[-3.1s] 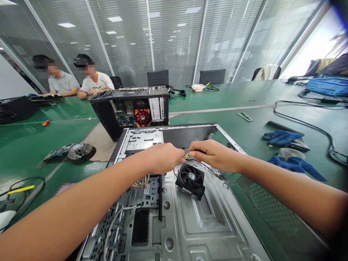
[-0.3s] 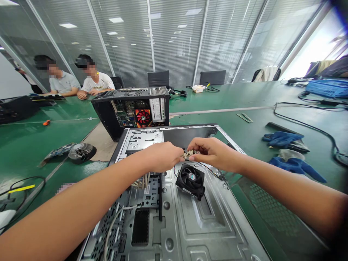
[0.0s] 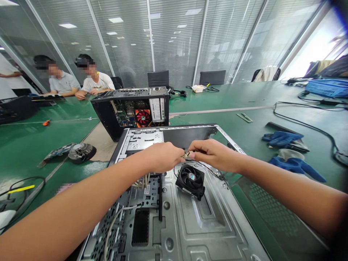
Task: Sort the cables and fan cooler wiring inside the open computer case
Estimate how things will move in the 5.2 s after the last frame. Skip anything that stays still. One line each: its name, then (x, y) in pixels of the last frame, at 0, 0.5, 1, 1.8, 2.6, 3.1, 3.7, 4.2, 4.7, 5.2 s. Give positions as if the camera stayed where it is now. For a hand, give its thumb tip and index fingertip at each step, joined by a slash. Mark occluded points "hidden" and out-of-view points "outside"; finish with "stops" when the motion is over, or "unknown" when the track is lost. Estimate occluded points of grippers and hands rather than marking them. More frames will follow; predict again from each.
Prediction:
left hand: (183, 161)/(176, 162) (182, 160)/(174, 163) (183, 161)/(175, 162) (184, 161)/(176, 163) (185, 160)/(176, 162) (186, 162)/(176, 164) (185, 166)/(175, 169) (187, 167)/(177, 170) (186, 164)/(177, 165) (188, 165)/(179, 162)
right hand: (189, 155)/(193, 159) (189, 158)/(191, 156) (189, 157)/(193, 160) (189, 155)/(195, 160) (188, 153)/(198, 160) (189, 155)/(199, 162) (188, 161)/(199, 166) (189, 167)/(189, 166) (187, 159)/(197, 165) (189, 159)/(196, 168)

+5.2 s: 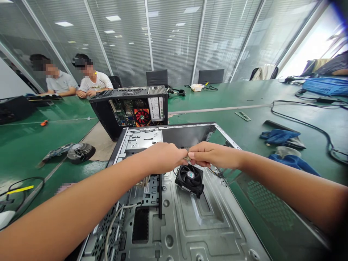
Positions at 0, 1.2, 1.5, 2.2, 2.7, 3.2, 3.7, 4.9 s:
right hand: (187, 157)/(195, 166) (187, 154)/(190, 156) (190, 149)/(194, 155) (189, 153)/(193, 154) (191, 146)/(198, 158) (191, 150)/(190, 149) (191, 146)/(199, 158) (191, 146)/(208, 158)

